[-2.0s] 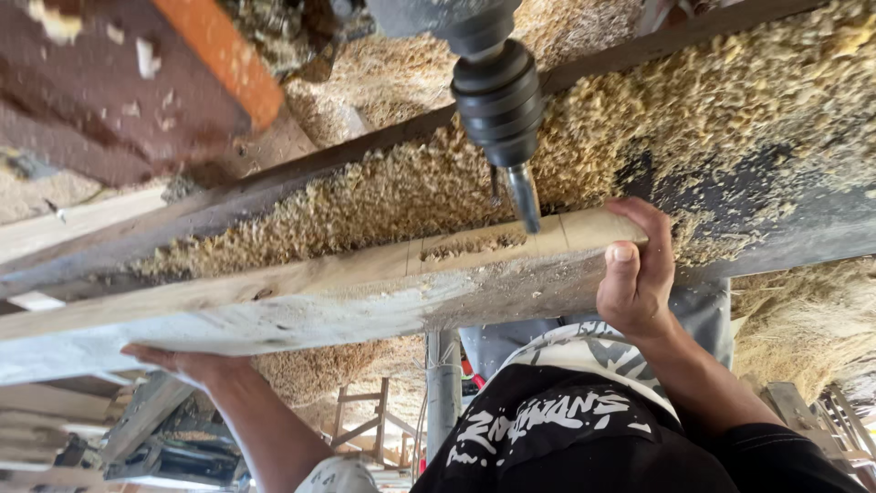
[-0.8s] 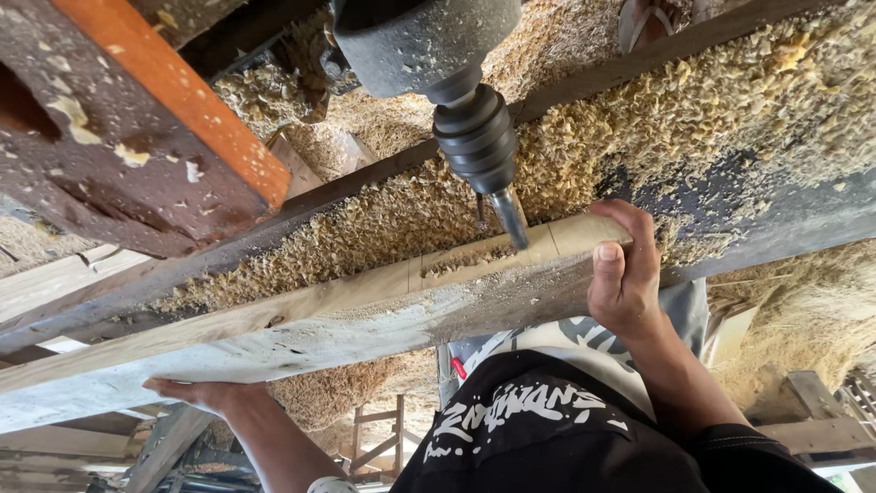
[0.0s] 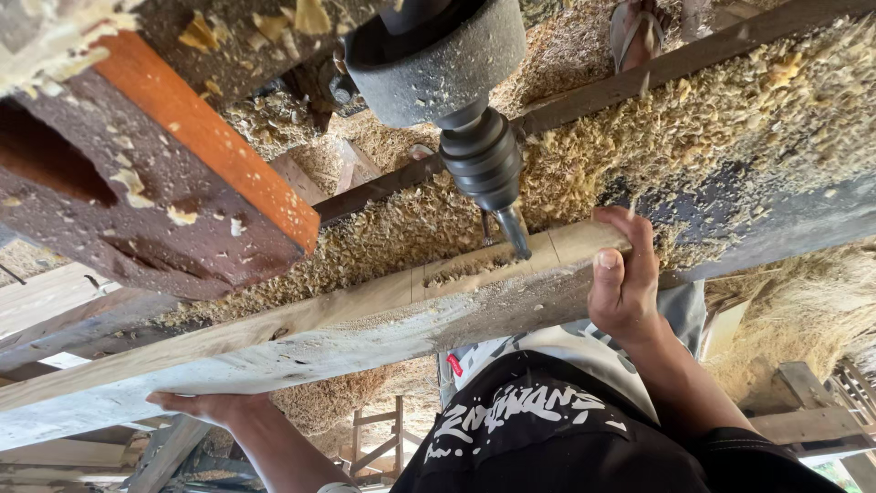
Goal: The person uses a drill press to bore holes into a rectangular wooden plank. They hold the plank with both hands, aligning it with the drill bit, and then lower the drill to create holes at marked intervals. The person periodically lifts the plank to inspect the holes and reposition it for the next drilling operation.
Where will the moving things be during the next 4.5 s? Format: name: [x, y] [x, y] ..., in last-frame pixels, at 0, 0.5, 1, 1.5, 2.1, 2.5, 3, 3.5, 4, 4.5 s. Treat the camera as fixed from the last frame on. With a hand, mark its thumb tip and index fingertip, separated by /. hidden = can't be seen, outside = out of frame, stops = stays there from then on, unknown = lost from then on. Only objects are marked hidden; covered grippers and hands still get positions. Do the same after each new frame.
long pale wooden plank: [328, 333] [322, 330] [314, 331] [307, 331] [299, 335] [298, 336] [311, 297] [330, 306] [318, 311] [299, 317]
left hand: [153, 408]/[167, 376] [147, 408]/[167, 375] [150, 407]/[166, 372] [150, 409]/[165, 369] [140, 416]/[158, 366] [140, 417]/[157, 371] [123, 386]/[151, 342] [133, 390]/[146, 351] [133, 391]/[148, 358] [126, 397]/[144, 351]
right hand: [612, 254]/[606, 214] [608, 239]/[601, 205] [618, 237]/[607, 196] [620, 226]/[602, 188] [626, 209]/[604, 174] [617, 201]/[600, 162] [606, 181]/[593, 145] [602, 218]/[591, 187] [597, 228]/[587, 193] [599, 218]/[591, 180]

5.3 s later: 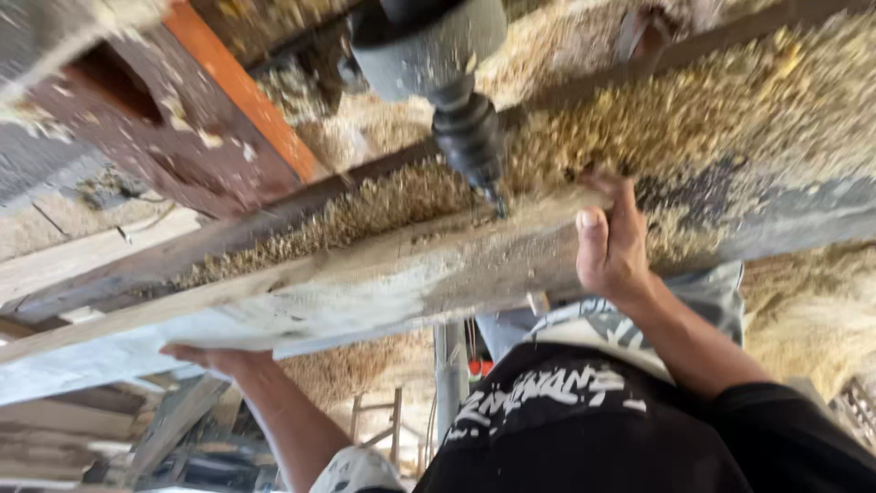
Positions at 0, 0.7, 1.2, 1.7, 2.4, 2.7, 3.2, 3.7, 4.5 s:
long pale wooden plank: [312, 294] [319, 294] [329, 284] [334, 292] [324, 286] [322, 289] [324, 291] [321, 287] [325, 275]
left hand: [164, 355]/[186, 323] [175, 364]/[188, 324] [172, 359]/[185, 325] [182, 352]/[190, 326] [168, 353]/[183, 314] [174, 354]/[187, 324] [178, 353]/[191, 323] [174, 355]/[187, 331] [169, 355]/[185, 320]
right hand: [594, 218]/[585, 181] [596, 200]/[585, 168] [587, 182]/[579, 151] [601, 219]/[597, 182] [604, 200]/[593, 168] [605, 205]/[594, 173] [603, 213]/[597, 179] [607, 195]/[596, 161] [598, 170]/[590, 135]

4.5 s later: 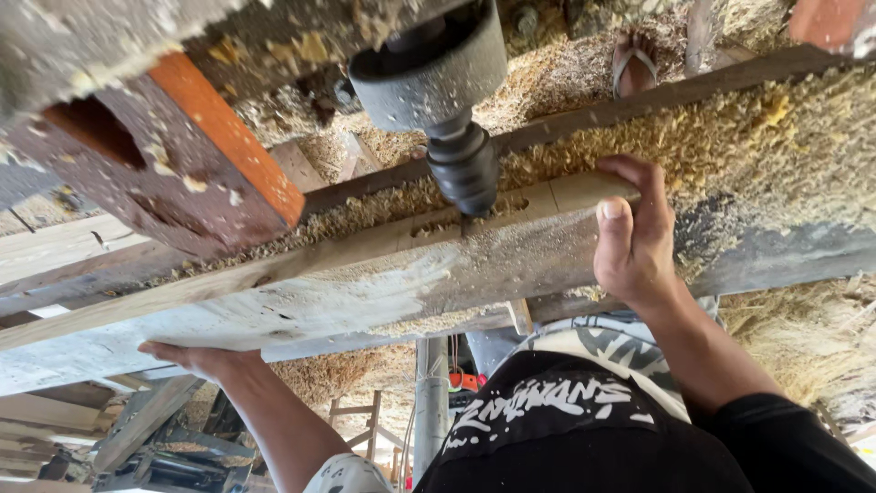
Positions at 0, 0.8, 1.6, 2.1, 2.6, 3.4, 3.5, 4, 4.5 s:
long pale wooden plank: [322, 285] [317, 298] [326, 299] [333, 293] [341, 295] [345, 297] [346, 298] [349, 279] [358, 287]
left hand: [145, 357]/[163, 319] [154, 354]/[170, 323] [160, 352]/[174, 322] [155, 348]/[170, 321] [158, 340]/[176, 306] [172, 349]/[181, 323] [171, 351]/[180, 322] [154, 334]/[165, 296] [173, 329]/[185, 299]
right hand: [619, 207]/[609, 168] [622, 229]/[613, 188] [628, 230]/[616, 199] [639, 223]/[628, 187] [646, 238]/[633, 196] [650, 240]/[638, 211] [652, 238]/[636, 205] [648, 198]/[632, 166] [660, 234]/[642, 204]

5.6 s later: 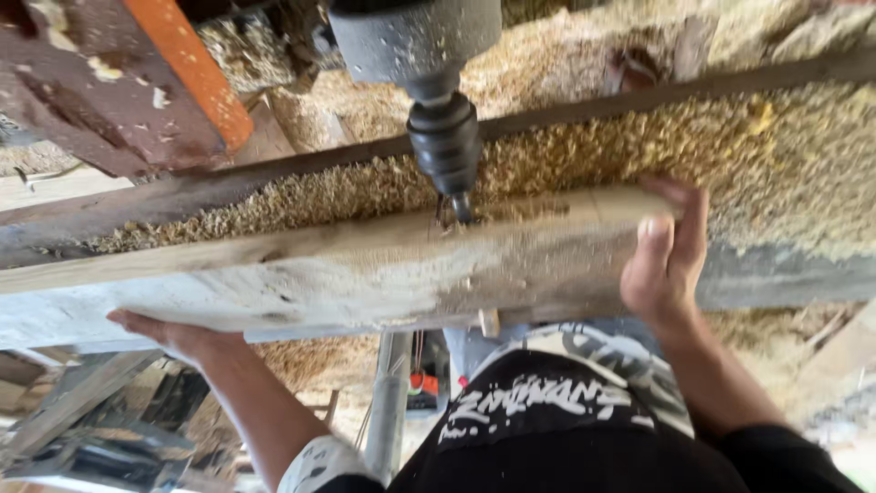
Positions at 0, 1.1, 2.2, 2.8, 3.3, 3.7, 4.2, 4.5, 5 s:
long pale wooden plank: [328, 277] [319, 281] [304, 259] [298, 265] [323, 263] [322, 273] [298, 268] [296, 267] [322, 261]
left hand: [113, 326]/[136, 306] [90, 329]/[121, 292] [82, 316]/[112, 284] [91, 330]/[111, 293] [118, 310]/[145, 281] [113, 330]/[142, 296] [87, 334]/[116, 298] [93, 329]/[124, 308] [118, 311]/[145, 286]
right hand: [668, 218]/[651, 181] [532, 284]/[533, 282] [521, 267]/[520, 258] [522, 172]/[539, 160] [579, 187]/[601, 183] [598, 168]/[623, 183] [532, 175]/[568, 191] [522, 180]/[553, 196] [599, 186]/[628, 205]

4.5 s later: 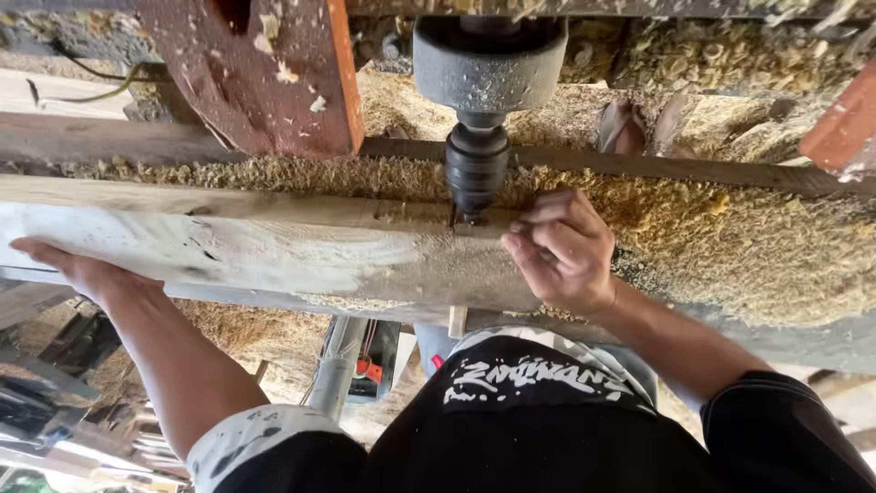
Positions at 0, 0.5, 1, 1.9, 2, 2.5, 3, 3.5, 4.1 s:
long pale wooden plank: [274, 246] [302, 248] [306, 257] [303, 269] [303, 272] [304, 265] [310, 242] [298, 224] [287, 226]
left hand: [24, 254]/[58, 238] [60, 242]/[91, 220] [70, 251]/[101, 222] [87, 263]/[106, 243] [81, 266]/[109, 241] [78, 263]/[103, 240] [64, 243]/[93, 225] [42, 226]/[78, 217] [55, 228]/[82, 224]
right hand: [507, 230]/[528, 251] [566, 252]/[584, 273] [572, 262]/[584, 278] [561, 289]/[573, 305] [560, 287]/[570, 299] [573, 273]/[588, 292] [608, 232]/[608, 252] [584, 222]/[589, 237] [568, 206]/[581, 230]

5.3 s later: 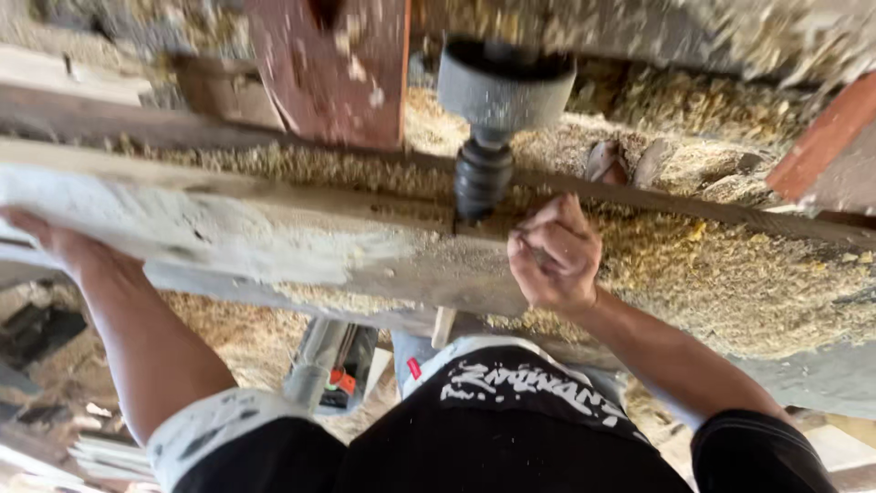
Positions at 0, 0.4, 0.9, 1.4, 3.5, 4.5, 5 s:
long pale wooden plank: [260, 233] [274, 240] [276, 229] [265, 236] [319, 276] [406, 311] [470, 329]
left hand: outside/[43, 175] [12, 237]/[50, 208] [15, 217]/[45, 204] outside/[29, 207] [348, 318]/[347, 335] [135, 377]/[132, 387] [333, 340]/[300, 352]
right hand: [514, 230]/[527, 255] [548, 230]/[556, 254] [554, 231]/[559, 248] [531, 237]/[543, 257] [763, 412]/[751, 404] [599, 300]/[568, 261] [660, 335]/[609, 285]

